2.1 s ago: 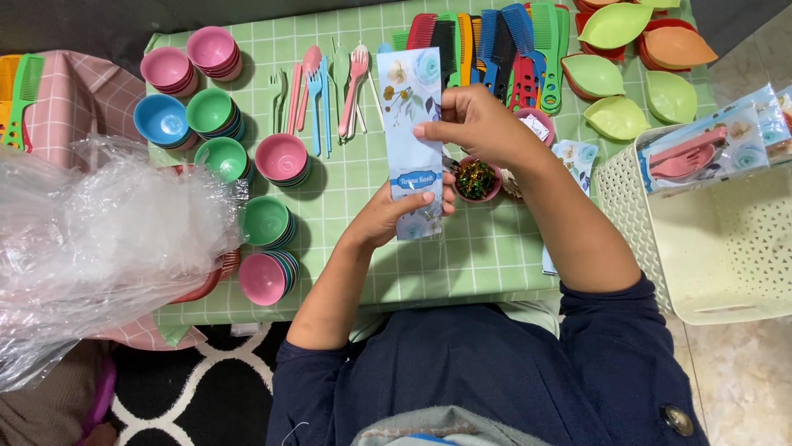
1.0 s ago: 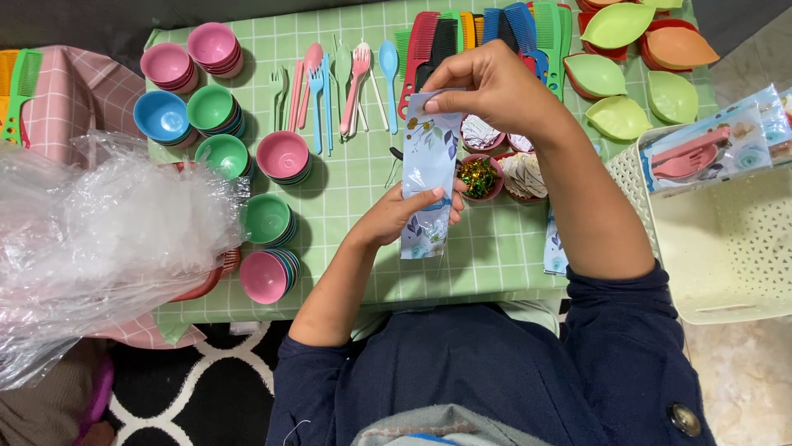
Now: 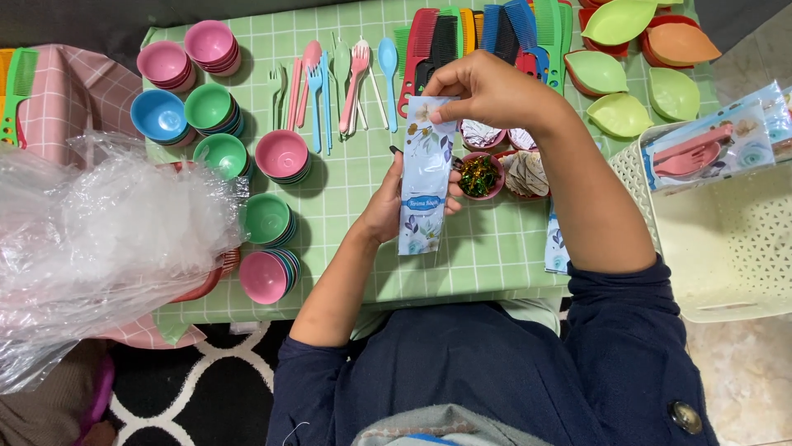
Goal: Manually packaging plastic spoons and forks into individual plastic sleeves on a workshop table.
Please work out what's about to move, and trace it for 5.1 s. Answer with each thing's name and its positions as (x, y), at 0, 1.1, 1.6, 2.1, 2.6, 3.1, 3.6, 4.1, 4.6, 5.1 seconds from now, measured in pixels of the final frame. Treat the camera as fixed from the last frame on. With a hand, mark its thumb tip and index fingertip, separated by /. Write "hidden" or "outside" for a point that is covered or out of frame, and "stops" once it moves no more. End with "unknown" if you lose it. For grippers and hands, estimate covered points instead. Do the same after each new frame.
clear sleeve with blue floral card: (426, 176) (414, 187) (411, 193) (399, 190) (391, 186) (387, 178) (384, 176) (381, 174) (382, 173) (384, 180)
pink plastic spoon: (306, 79) (306, 79) (306, 79) (306, 79) (306, 79) (306, 79) (310, 82) (305, 19) (379, 9) (389, 37)
left hand: (399, 154)/(460, 176) (380, 152)/(444, 164) (418, 186)/(442, 170) (412, 178)/(430, 170) (401, 171)/(421, 163) (395, 164)/(416, 159) (392, 161)/(413, 157) (343, 135)/(412, 150) (348, 134)/(410, 145) (355, 142)/(407, 140)
right hand: (430, 122)/(421, 112) (419, 132)/(411, 131) (421, 135)/(409, 134) (405, 132)/(400, 134) (365, 47)/(364, 54) (327, 49)/(313, 59) (326, 55)/(312, 51) (345, 3)/(337, 6) outside outside

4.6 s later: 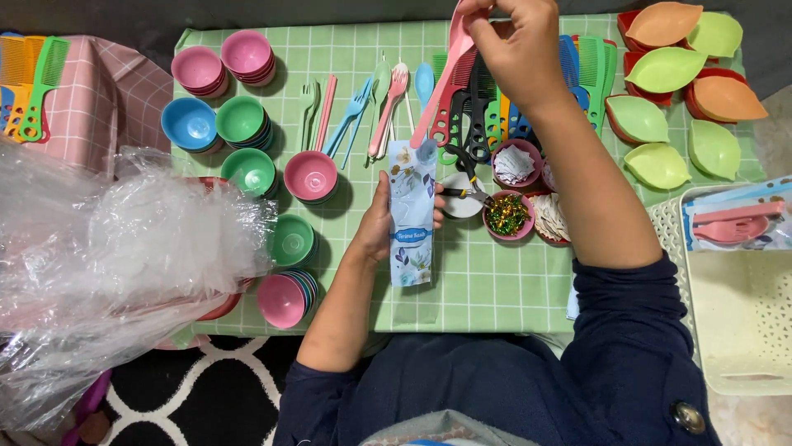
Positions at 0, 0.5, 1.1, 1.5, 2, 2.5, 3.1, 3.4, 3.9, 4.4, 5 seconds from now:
clear sleeve with blue floral card: (412, 213) (414, 220) (417, 225) (418, 226) (421, 229) (418, 231) (424, 230) (423, 233) (416, 229) (433, 192) (436, 187)
pink plastic spoon: (443, 78) (449, 107) (453, 126) (460, 124) (462, 128) (449, 128) (435, 162) (426, 173) (428, 181) (455, 144) (456, 147)
left hand: (383, 173)/(442, 187) (388, 180)/(439, 181) (392, 184)/(447, 186) (414, 191)/(444, 193) (415, 192)/(417, 167) (413, 190)/(414, 192) (406, 188)/(408, 190) (412, 191)/(403, 166) (404, 188)/(404, 164) (424, 221)/(429, 193) (429, 221)/(432, 186)
right hand: (468, 12)/(456, 16) (465, 47)/(470, 39) (462, 69)/(450, 41) (473, 61)/(461, 38) (472, 70)/(459, 47) (461, 72)/(448, 47) (437, 112)/(417, 97) (428, 129)/(415, 97) (423, 138)/(414, 118) (456, 95)/(453, 74) (452, 101)/(448, 83)

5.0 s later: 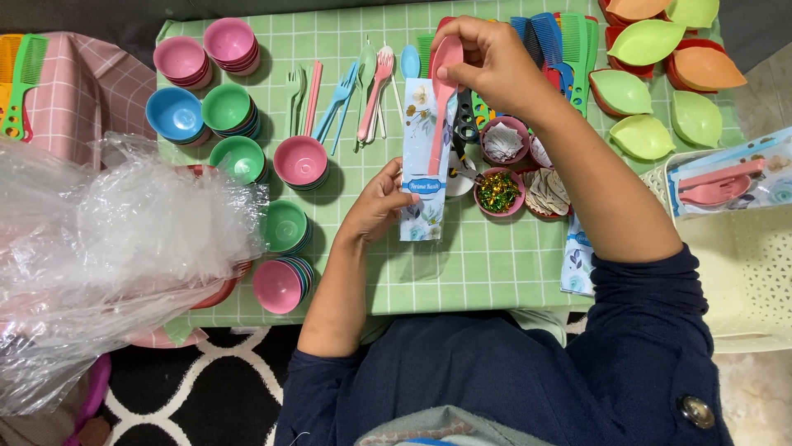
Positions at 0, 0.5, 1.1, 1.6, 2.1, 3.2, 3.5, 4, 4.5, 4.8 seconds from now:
clear sleeve with blue floral card: (426, 162) (435, 161) (443, 168) (437, 163) (438, 158) (435, 155) (437, 156) (437, 157) (421, 172) (406, 184)
pink plastic spoon: (442, 105) (444, 119) (446, 128) (447, 122) (447, 122) (445, 121) (446, 123) (445, 127) (425, 169) (417, 179)
left hand: (420, 197)/(421, 162) (424, 198)/(420, 160) (434, 207)/(428, 157) (432, 202)/(429, 169) (426, 194)/(428, 167) (420, 188)/(418, 164) (424, 191)/(423, 170) (422, 190)/(422, 169) (381, 164)/(438, 162) (376, 157)/(434, 157)
right hand: (437, 70)/(432, 52) (444, 52)/(451, 76) (441, 66)/(442, 84) (449, 55)/(445, 67) (452, 53)/(448, 69) (451, 54)/(451, 71) (455, 52)/(451, 70) (450, 58)/(447, 76) (416, 107)/(413, 115) (406, 119)/(405, 129)

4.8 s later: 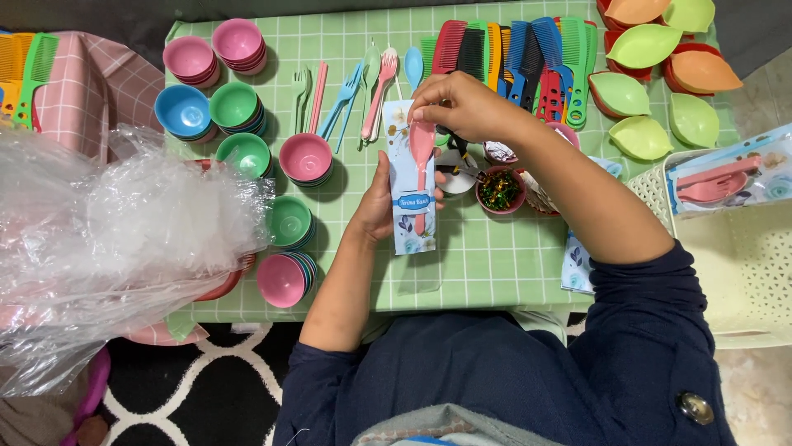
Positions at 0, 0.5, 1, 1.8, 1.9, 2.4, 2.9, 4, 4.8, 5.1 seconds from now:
clear sleeve with blue floral card: (411, 178) (409, 183) (350, 163) (364, 166) (363, 167) (368, 170) (363, 170) (374, 173) (397, 179) (397, 178)
pink plastic spoon: (422, 173) (418, 184) (357, 166) (374, 168) (372, 168) (377, 171) (376, 171) (384, 175) (406, 182) (405, 180)
pink plastic fork: (377, 95) (377, 95) (377, 95) (380, 88) (380, 87) (386, 94) (393, 105) (424, 40) (387, 117) (390, 134)
left hand: (382, 152)/(439, 152) (384, 149)/(440, 164) (309, 143)/(373, 137) (329, 142)/(392, 141) (328, 143)/(392, 141) (333, 144)/(396, 144) (330, 144)/(391, 141) (345, 142)/(402, 147) (374, 147)/(428, 160) (373, 145)/(426, 157)
right hand: (412, 114)/(411, 124) (412, 131)/(405, 135) (411, 55)/(408, 59) (380, 90)/(391, 57) (380, 88)/(391, 58) (386, 83)/(400, 58) (404, 69)/(403, 61) outside (382, 72)/(390, 67) (384, 87)/(393, 83)

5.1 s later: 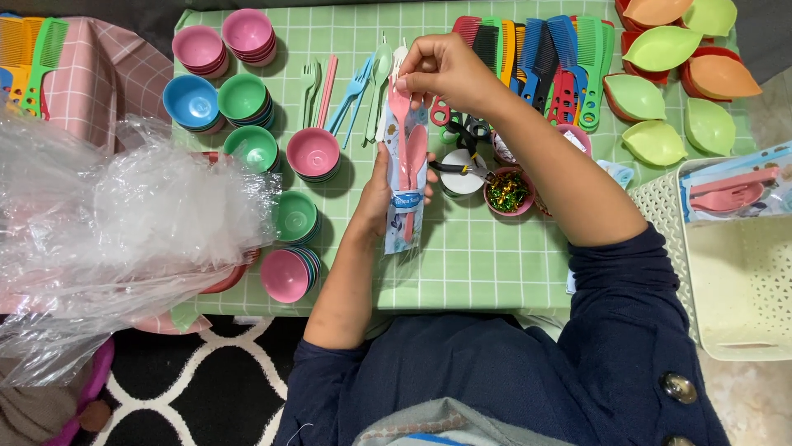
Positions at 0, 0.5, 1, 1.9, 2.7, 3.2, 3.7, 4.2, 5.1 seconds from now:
clear sleeve with blue floral card: (406, 177) (406, 179) (405, 178) (406, 179) (412, 183) (395, 174) (394, 170) (393, 170) (376, 167)
pink plastic spoon: (413, 180) (415, 183) (414, 184) (415, 189) (417, 193) (398, 186) (394, 182) (395, 182) (384, 174)
pink plastic fork: (402, 135) (406, 156) (407, 174) (410, 190) (412, 193) (391, 173) (384, 165) (383, 168) (388, 178)
pair of pink chopsticks: (327, 90) (327, 90) (327, 90) (327, 90) (327, 90) (327, 90) (327, 90) (339, 75) (416, 106)
left hand: (382, 143)/(436, 157) (384, 143)/(437, 158) (382, 141)/(434, 156) (389, 143)/(437, 158) (401, 149)/(445, 164) (376, 142)/(428, 151) (373, 138)/(425, 147) (373, 137)/(425, 146) (349, 137)/(403, 136)
right hand: (395, 85)/(405, 81) (397, 101)/(404, 100) (400, 118)/(402, 124) (405, 137)/(397, 136) (389, 62)/(395, 70) (341, 75)/(331, 72) (343, 65)/(336, 61) (376, 34)/(366, 31) (427, 94)/(422, 91)

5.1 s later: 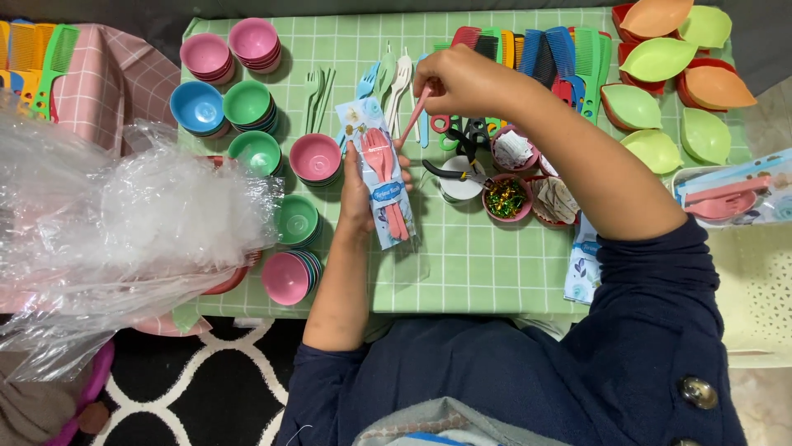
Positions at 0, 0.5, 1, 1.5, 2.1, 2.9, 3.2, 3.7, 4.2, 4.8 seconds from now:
clear sleeve with blue floral card: (376, 173) (376, 172) (376, 172) (397, 181) (412, 190) (419, 196) (421, 199) (422, 197) (418, 195) (413, 192)
pink plastic spoon: (384, 181) (384, 179) (384, 179) (401, 192) (414, 204) (419, 209) (420, 211) (421, 211) (419, 208) (417, 202)
pink plastic fork: (387, 185) (387, 182) (387, 182) (403, 196) (412, 208) (419, 213) (420, 216) (422, 215) (419, 213) (416, 208)
pair of pink chopsticks: (415, 115) (422, 133) (420, 131) (440, 78) (439, 91) (418, 136) (420, 136) (418, 140) (416, 145) (407, 179)
left hand: (350, 145)/(403, 143) (351, 144)/(398, 142) (350, 144)/(397, 142) (368, 148)/(424, 154) (387, 154)/(446, 171) (398, 155)/(453, 182) (401, 156)/(456, 185) (405, 158)/(456, 184) (422, 171)/(450, 177) (410, 159)/(443, 169)
right hand: (426, 103)/(422, 100) (432, 113)/(420, 115) (411, 115)/(413, 104) (477, 12)/(476, 5) (453, 43)/(460, 15) (420, 84)/(414, 67) (423, 83)/(415, 69) (416, 92)/(402, 76) (415, 87)/(404, 84) (406, 109)/(401, 105)

